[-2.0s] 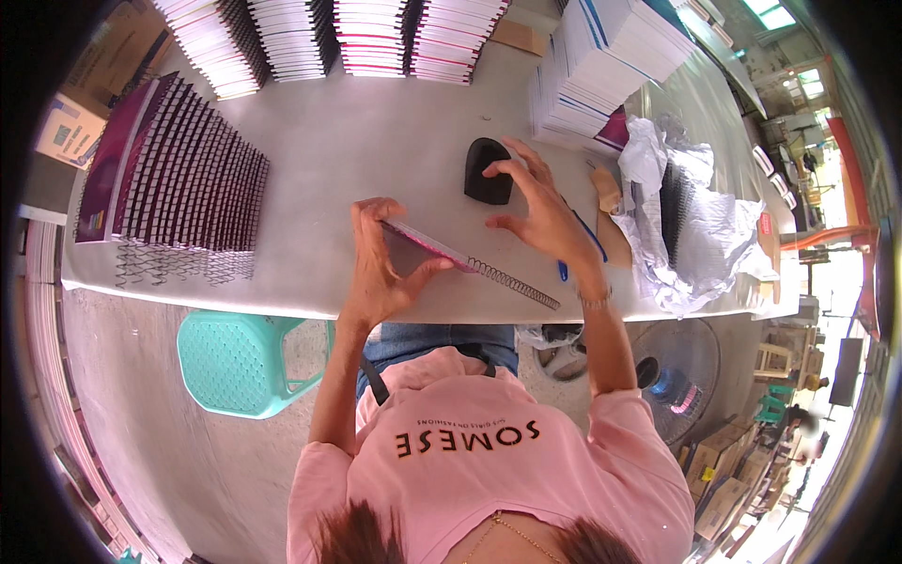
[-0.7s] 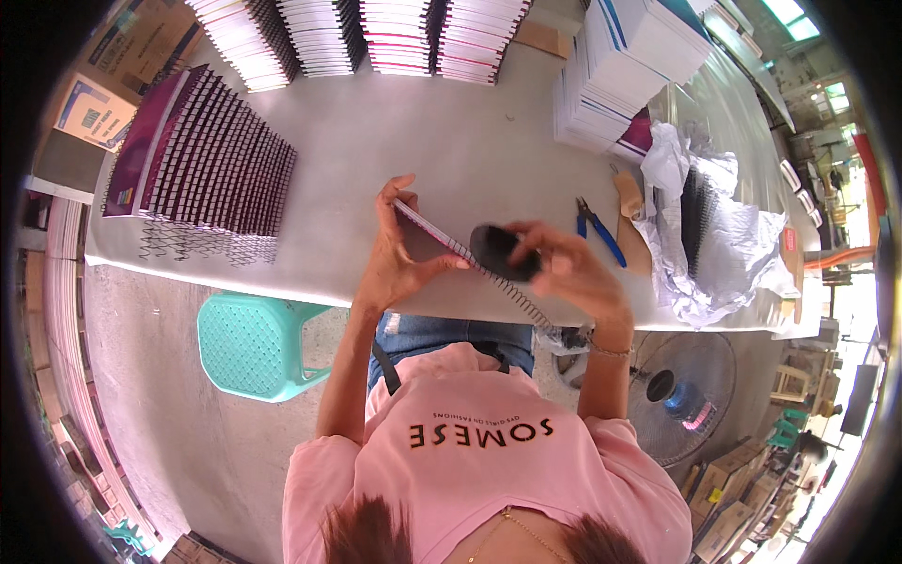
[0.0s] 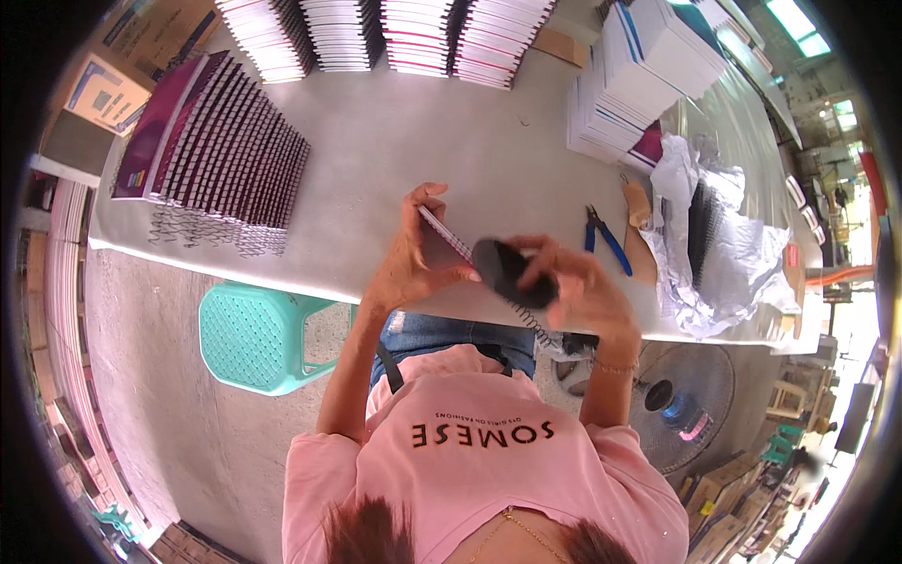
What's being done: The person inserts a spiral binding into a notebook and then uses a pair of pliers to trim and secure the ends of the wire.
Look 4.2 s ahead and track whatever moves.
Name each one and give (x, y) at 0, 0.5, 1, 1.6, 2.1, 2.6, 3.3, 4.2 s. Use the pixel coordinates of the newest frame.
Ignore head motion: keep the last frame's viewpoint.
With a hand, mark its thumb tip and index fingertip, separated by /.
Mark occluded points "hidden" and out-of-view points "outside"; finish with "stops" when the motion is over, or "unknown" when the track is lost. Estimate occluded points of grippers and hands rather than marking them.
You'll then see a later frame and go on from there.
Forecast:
purple notebook: (444, 237) (444, 235) (490, 239) (493, 242) (491, 244) (493, 239) (489, 233) (81, 124)
black spiral coil: (524, 313) (453, 241) (504, 230) (506, 233) (504, 235) (499, 224) (488, 216) (94, 97)
black rubber pad: (513, 274) (503, 273) (525, 200) stops
blue-handled pliers: (599, 234) (599, 234) (592, 230) (505, 291) (459, 289) (457, 290) (471, 311) (610, 242)
left hand: (475, 278)/(439, 186) (480, 282)/(449, 192) (473, 236)/(449, 205) (457, 241)/(449, 224) (449, 243)/(451, 228) (442, 246)/(446, 235) (438, 253)/(444, 236) unknown
right hand: (528, 333)/(519, 292) (520, 313)/(511, 274) (569, 241)/(598, 210) (496, 305)/(514, 260) (452, 304)/(465, 260) (451, 304)/(463, 260) (490, 286)/(459, 277) (596, 242)/(601, 226)

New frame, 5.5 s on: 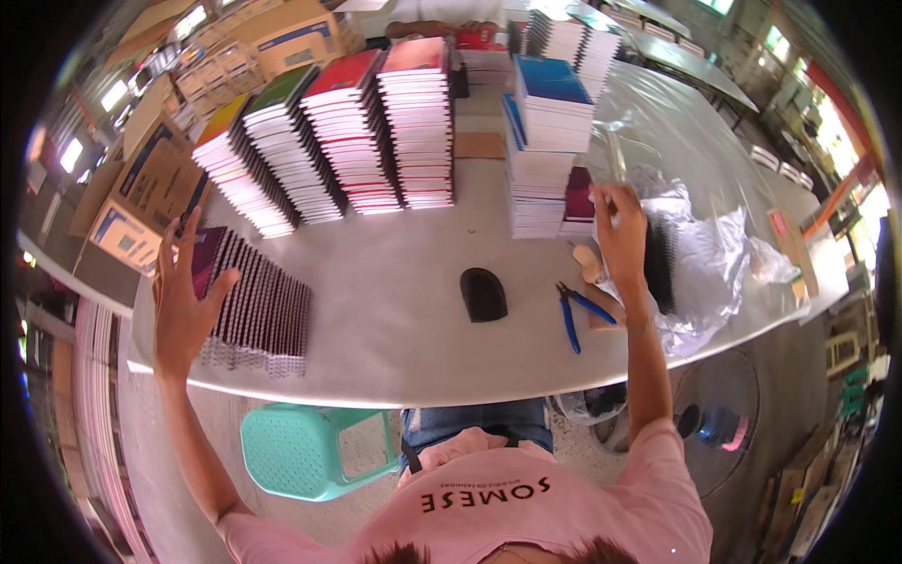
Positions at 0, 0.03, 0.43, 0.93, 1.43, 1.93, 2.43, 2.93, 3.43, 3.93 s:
purple notebook: (579, 193) (579, 193) (569, 196) (623, 186) (505, 327) (447, 350) (458, 355) (450, 351) stops
left hand: (232, 277)/(195, 218) (235, 278)/(195, 217) (314, 414)/(286, 344) (440, 359)/(454, 312) (460, 333)/(494, 314) (419, 353)/(435, 335) (487, 364)/(452, 330) (491, 352)/(456, 343) stops
right hand: (595, 199)/(590, 191) (598, 186)/(593, 178) (574, 198)/(591, 190) (630, 186)/(644, 180) (650, 259)/(657, 252) (660, 302)/(670, 296) (694, 281)/(694, 285) (717, 286)/(713, 276) (721, 288)/(721, 274) (721, 289)/(724, 278)

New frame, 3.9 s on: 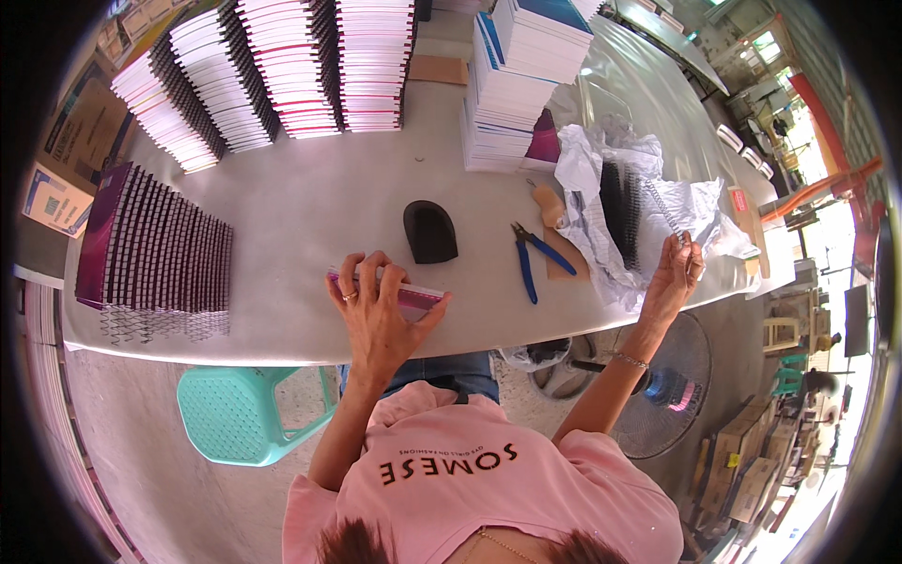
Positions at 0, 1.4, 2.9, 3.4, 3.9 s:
black spiral coil: (664, 210) (686, 211) (687, 212) (690, 212) (491, 270)
right hand: (687, 253)/(691, 242) (694, 254)/(695, 239) (696, 253)/(704, 245) (696, 254)/(696, 241) (496, 287)/(497, 269)

